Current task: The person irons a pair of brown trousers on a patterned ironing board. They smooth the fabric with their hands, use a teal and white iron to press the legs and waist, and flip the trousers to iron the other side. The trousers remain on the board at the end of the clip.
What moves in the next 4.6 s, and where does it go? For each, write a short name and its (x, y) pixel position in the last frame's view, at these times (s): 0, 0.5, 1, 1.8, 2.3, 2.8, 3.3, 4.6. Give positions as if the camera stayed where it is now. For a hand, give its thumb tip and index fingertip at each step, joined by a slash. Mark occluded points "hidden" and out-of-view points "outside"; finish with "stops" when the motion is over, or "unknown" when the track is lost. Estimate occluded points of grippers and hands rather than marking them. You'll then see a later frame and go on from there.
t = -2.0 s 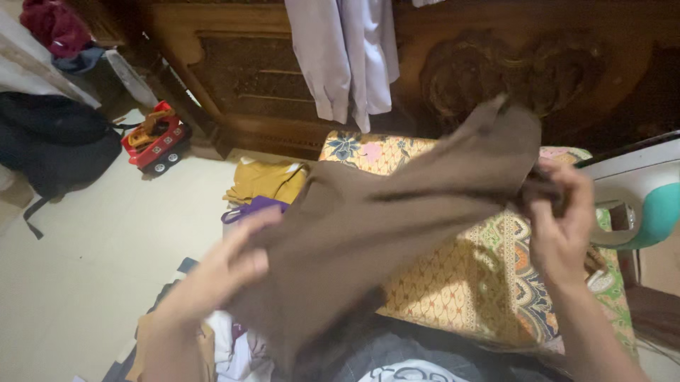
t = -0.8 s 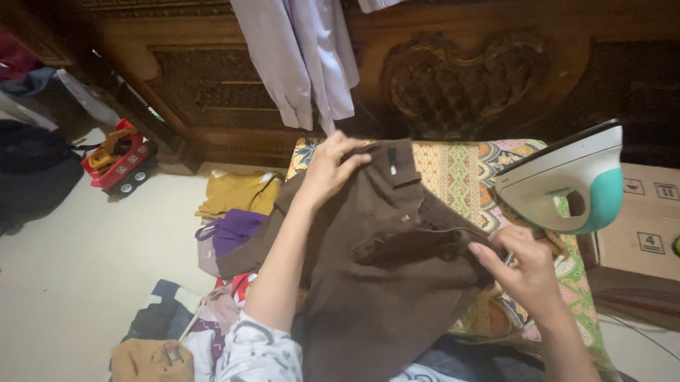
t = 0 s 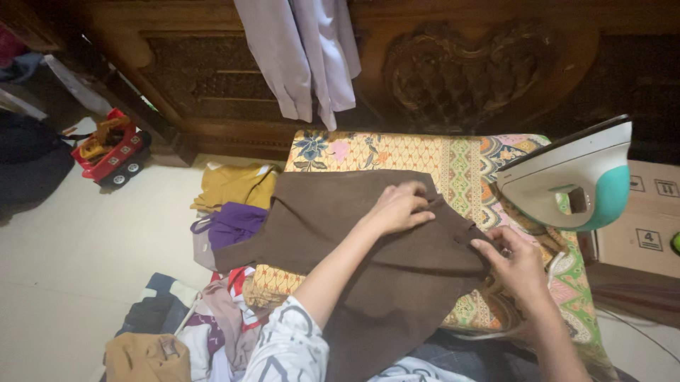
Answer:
brown trousers: (367, 260) (369, 250) (361, 261) (352, 258) (352, 259) (354, 257) (354, 254) (346, 251)
left hand: (432, 218)/(425, 207) (419, 160)/(410, 153) (431, 214)/(426, 190) (433, 338)/(435, 320) (422, 349)/(433, 336) (333, 278)/(312, 261) (328, 271)/(311, 253) (402, 285)/(386, 244)
right hand: (472, 245)/(484, 238) (459, 238)/(481, 240) (453, 227)/(471, 223) (462, 221)/(473, 216) (462, 222)/(478, 218) (407, 196)/(432, 185) (423, 208)/(443, 191) (397, 230)/(423, 190)

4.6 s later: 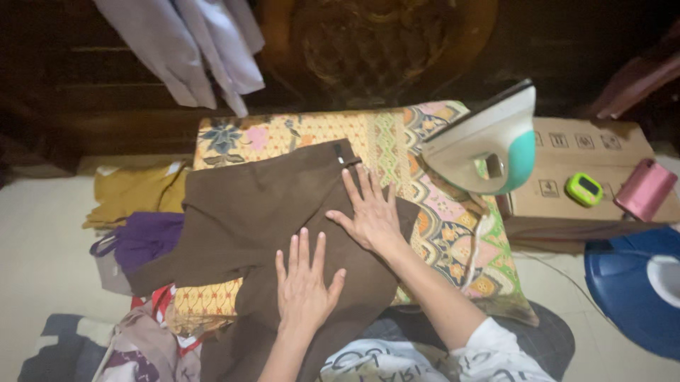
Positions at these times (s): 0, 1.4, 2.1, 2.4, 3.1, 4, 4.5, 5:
teal and white iron: (487, 146) (342, 245) (340, 212) (350, 201) (351, 251) (331, 233) (365, 203) (315, 243)
left hand: (341, 273)/(319, 234) (235, 247)/(233, 241) (231, 250)/(228, 242) (232, 250)/(226, 244) (236, 249)/(221, 238) (216, 233)/(194, 221) stops
right hand: (329, 217)/(349, 171) (326, 270)/(329, 232) (332, 232)/(320, 210) (340, 228)/(333, 194) (337, 277)/(337, 239) (315, 261)/(309, 224) (345, 225)/(338, 183) (295, 271)/(285, 236)

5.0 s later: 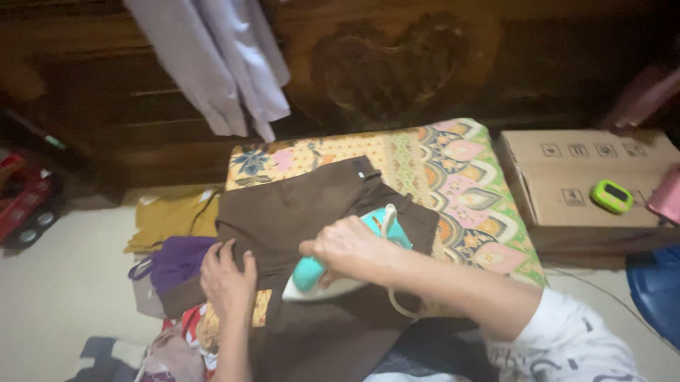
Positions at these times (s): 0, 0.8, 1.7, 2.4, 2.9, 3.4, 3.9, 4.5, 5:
teal and white iron: (345, 260) (376, 271) (337, 268) (381, 252) (377, 225) (365, 282) (386, 223) (357, 282) (400, 226)
right hand: (327, 288)/(317, 253) (360, 300)/(354, 267) (327, 297)/(315, 262) (364, 274)/(350, 236) (356, 241)/(352, 207) (357, 315)/(342, 283) (369, 236)/(363, 195) (340, 307)/(335, 271) (367, 225)/(376, 193)

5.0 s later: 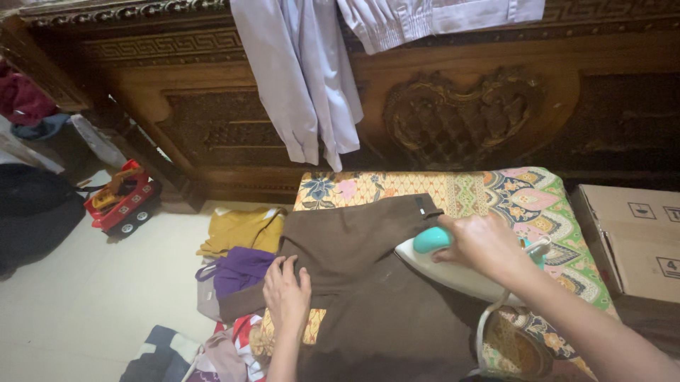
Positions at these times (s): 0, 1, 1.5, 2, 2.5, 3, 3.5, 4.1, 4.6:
teal and white iron: (467, 265) (461, 263) (434, 303) (431, 295) (436, 302) (479, 278) (498, 255) (459, 267) (409, 297)
right hand: (433, 259)/(445, 229) (430, 259)/(434, 224) (418, 327)/(410, 291) (417, 319)/(401, 275) (413, 307)/(415, 276) (453, 271)/(463, 237) (468, 246)/(493, 217) (435, 267)/(440, 237) (396, 317)/(392, 281)

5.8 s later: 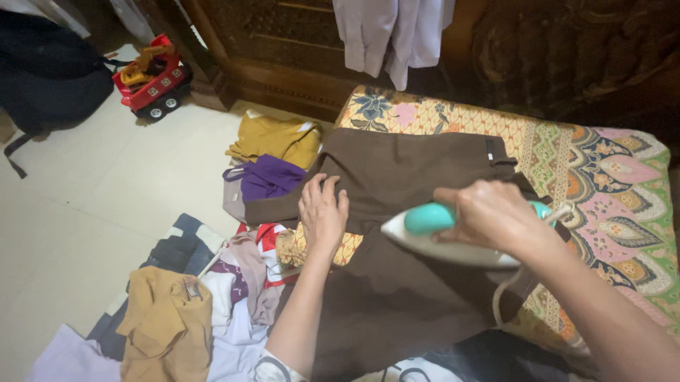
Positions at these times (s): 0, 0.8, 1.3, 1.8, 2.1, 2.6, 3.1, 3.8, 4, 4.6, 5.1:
teal and white iron: (462, 231) (482, 287) (586, 234) (543, 231) (514, 259) (521, 252) (482, 234) (495, 239) (468, 247) (497, 241) (470, 237)
right hand: (437, 244)/(441, 211) (459, 297)/(461, 256) (557, 211)/(599, 190) (517, 220)/(546, 190) (485, 270)/(504, 239) (506, 263)/(506, 221) (456, 241)/(454, 195) (471, 246)/(485, 208) (442, 255)/(447, 220) (473, 247)/(479, 204) (445, 246)/(444, 207)

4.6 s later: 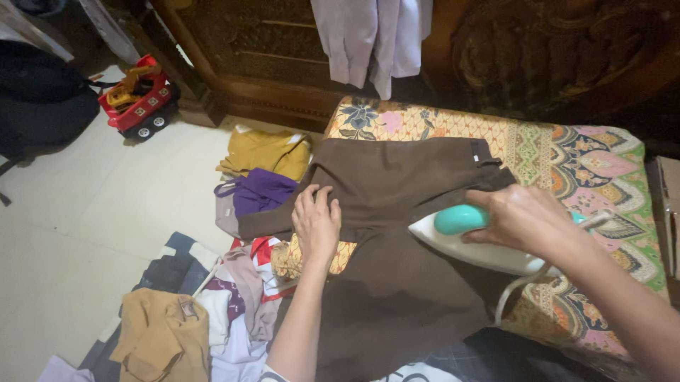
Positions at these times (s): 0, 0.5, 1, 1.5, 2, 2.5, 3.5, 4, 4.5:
teal and white iron: (489, 239) (463, 237) (491, 267) (447, 273) (448, 260) (517, 258) (543, 239) (509, 239) (555, 231)
right hand: (466, 246)/(469, 204) (439, 248)/(436, 210) (470, 279)/(464, 241) (424, 286)/(416, 246) (419, 268)/(422, 232) (488, 260)/(506, 229) (508, 222)/(541, 199) (478, 230)/(500, 206) (524, 212)/(565, 195)

